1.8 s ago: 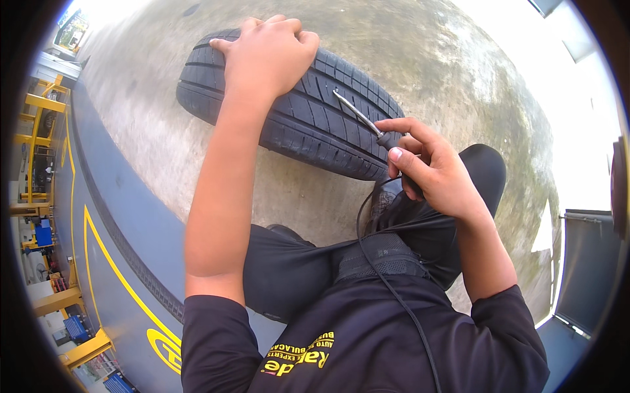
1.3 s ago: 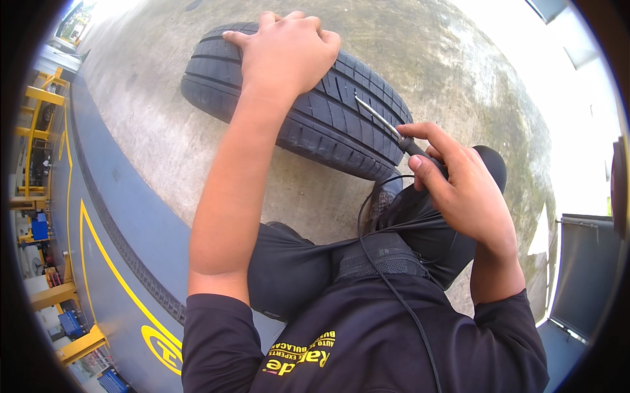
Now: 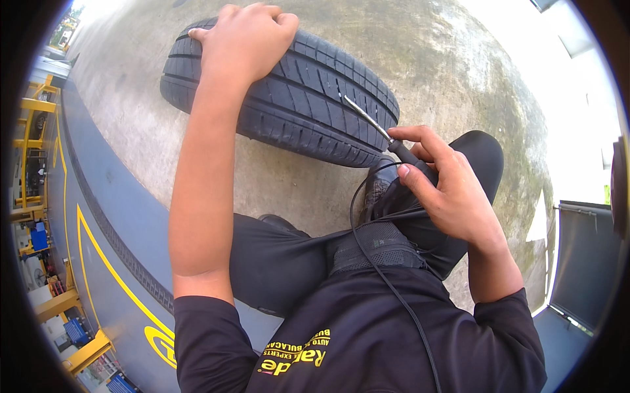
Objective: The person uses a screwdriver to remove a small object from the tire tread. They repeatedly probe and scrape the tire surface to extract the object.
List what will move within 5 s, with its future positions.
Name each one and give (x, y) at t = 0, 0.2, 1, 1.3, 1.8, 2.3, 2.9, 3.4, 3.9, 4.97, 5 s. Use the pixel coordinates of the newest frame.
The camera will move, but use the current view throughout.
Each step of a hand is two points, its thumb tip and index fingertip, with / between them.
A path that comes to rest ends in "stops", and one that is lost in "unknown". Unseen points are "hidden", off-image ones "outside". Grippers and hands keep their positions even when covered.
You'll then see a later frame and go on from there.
black car tire: (282, 93) (283, 92) (283, 98) (285, 96) (291, 87) (289, 90) (279, 98) (275, 98) (283, 93) (292, 83) (291, 82)
black-handled screwdriver: (396, 146) (395, 146) (394, 102) (413, 92) (400, 142) (410, 136) (439, 6) (380, 160) (399, 158) (402, 139) (399, 139)
left hand: (277, 21)/(272, 24) (280, 17)/(276, 21) (290, 30)/(284, 31) (306, 30)/(297, 30) (292, 17)/(287, 20) (296, 20)/(292, 24) (280, 29)/(278, 31) (251, 24)/(256, 26) (277, 20)/(274, 20) (292, 10)/(291, 14) (289, 9)/(289, 13)
right hand: (405, 169)/(397, 138) (407, 167)/(399, 137) (388, 116)/(390, 91) (416, 104)/(407, 71) (411, 172)/(395, 133) (425, 161)/(403, 125) (432, 18)/outside (396, 182)/(372, 142) (413, 181)/(390, 141) (415, 155)/(395, 122) (408, 156)/(390, 123)

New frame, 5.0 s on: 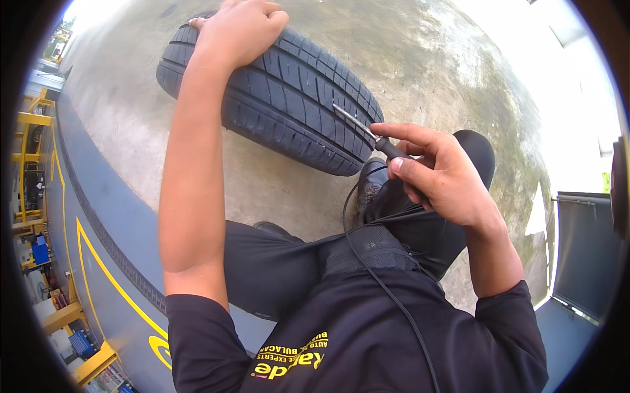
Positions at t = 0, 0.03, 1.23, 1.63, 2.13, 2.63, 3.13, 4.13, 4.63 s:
black car tire: (274, 93) (273, 93) (296, 85) (293, 84) (286, 87) (290, 85) (287, 84) (277, 95) (280, 92)
black-handled screwdriver: (385, 146) (382, 146) (398, 155) (408, 158) (395, 153) (408, 131) (388, 168) (417, 85) (380, 172)
left hand: (268, 20)/(269, 23) (265, 19)/(267, 22) (318, 9)/(314, 9) (317, 10)/(311, 12) (304, 11)/(303, 13) (301, 9)/(299, 13) (300, 2)/(292, 9) (281, 18)/(283, 21) (291, 9)/(285, 15)
right hand: (398, 163)/(377, 129) (391, 164)/(372, 131) (403, 173)/(393, 141) (417, 164)/(398, 139) (400, 163)/(387, 135) (405, 139)/(404, 114) (394, 189)/(380, 150) (419, 92)/(411, 60) (383, 185)/(371, 153)

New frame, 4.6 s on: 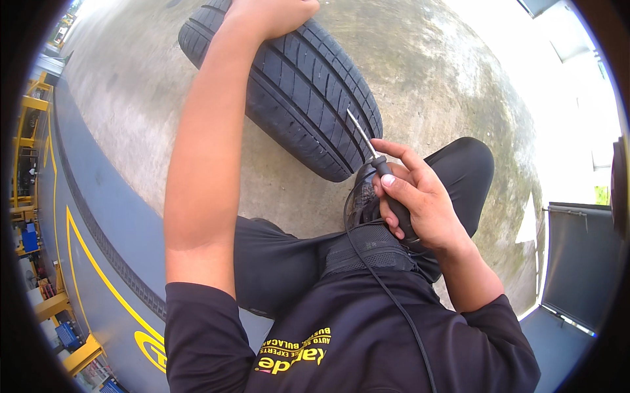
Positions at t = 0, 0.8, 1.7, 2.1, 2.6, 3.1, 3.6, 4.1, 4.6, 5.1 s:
black car tire: (287, 85) (280, 88) (284, 93) (285, 92) (276, 103) (281, 105) (291, 106) stops
black-handled screwdriver: (382, 167) (419, 101) (404, 153) (409, 158) (404, 155) (383, 118) (385, 110) (391, 102) (416, 96) (390, 101)
left hand: (306, 6)/(298, 12) (298, 10)/(290, 16) (307, 14)/(301, 21) (312, 16)/(307, 22) (289, 19)/(280, 28) (300, 15)/(295, 21) (310, 13)/(305, 17) (319, 18)/(315, 16) (317, 16)/(311, 18) (320, 16)/(314, 21)
right hand: (385, 178)/(373, 149) (440, 100)/(414, 67) (413, 161)/(386, 137) (435, 143)/(410, 120) (396, 164)/(387, 149) (385, 124)/(387, 118) (392, 111)/(394, 107) (395, 98)/(404, 96) (415, 96)/(419, 93) (387, 101)/(399, 99)

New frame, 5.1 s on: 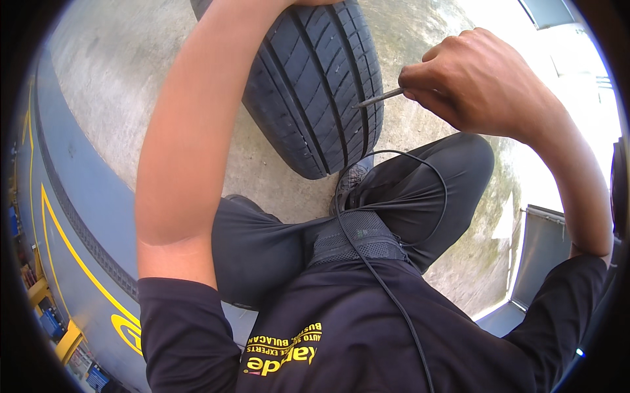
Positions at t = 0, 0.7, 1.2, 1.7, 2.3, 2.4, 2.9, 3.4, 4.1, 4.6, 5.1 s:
black car tire: (299, 73) (297, 65) (293, 68) (302, 71) (302, 72) (304, 71) (312, 67) (309, 65) (316, 66) (320, 65) (314, 68)
black-handled screwdriver: (415, 86) (436, 83) (402, 74) (394, 87) (409, 80) (409, 78) (442, 95) (441, 105) (441, 105) (443, 100) (435, 98)
left hand: outside outside outside/(336, 0) (376, 6)/(354, 1) (371, 3)/(353, 2) unknown
right hand: (414, 85)/(425, 85) (433, 85)/(439, 87) (410, 71)/(422, 77) (402, 84)/(415, 86) (420, 78)/(429, 81) (420, 78)/(427, 79) (446, 83)/(456, 91) (437, 110)/(451, 115) (439, 103)/(453, 109) (443, 101)/(457, 109) (433, 99)/(451, 105)

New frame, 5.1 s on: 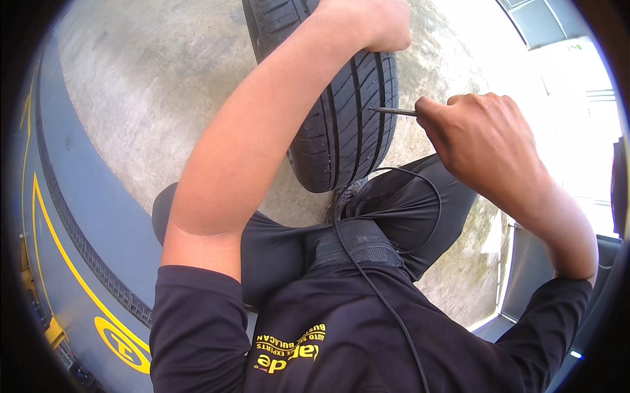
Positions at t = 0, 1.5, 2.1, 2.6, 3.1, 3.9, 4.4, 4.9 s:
black-handled screwdriver: (433, 116) (425, 116) (428, 112) (433, 112) (439, 117) (453, 115) (435, 104) (453, 89)
left hand: (393, 28)/(381, 24) (391, 32)/(371, 26) (397, 35)/(379, 31) (401, 41)/(383, 36) (399, 41)/(381, 34) (407, 46)/(385, 38) stops
right hand: (432, 117)/(446, 122) (424, 119)/(429, 117) (430, 115)/(435, 115) (436, 111)/(450, 119) (444, 118)/(453, 125) (457, 119)/(463, 120) (435, 108)/(442, 109) (453, 90)/(459, 93)

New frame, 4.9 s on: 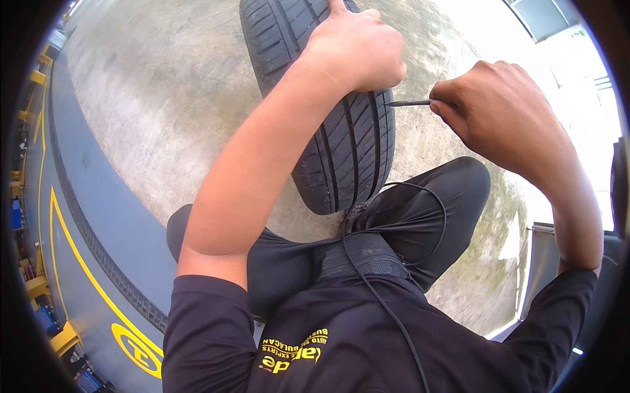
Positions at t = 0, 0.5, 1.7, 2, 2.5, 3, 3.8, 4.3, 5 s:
black car tire: (326, 102) (311, 103) (304, 97) (312, 95) (317, 96) (313, 100) (302, 99) (308, 84) (309, 88)
black-handled screwdriver: (446, 102) (419, 177) (393, 165) (406, 167) (419, 111) (398, 137) (376, 134) (391, 142) (364, 135)
left hand: (393, 61)/(375, 54) (361, 29)/(347, 32) outside outside (330, 7)/outside (321, 7)/outside outside outside outside
right hand: (446, 104)/(453, 105) (409, 179)/(408, 170) (388, 156)/(368, 139) (398, 155)/(376, 135) (396, 109)/(379, 111) (378, 132)/(372, 130) (363, 133)/(365, 143) (375, 143)/(380, 146) (363, 137)/(367, 137)

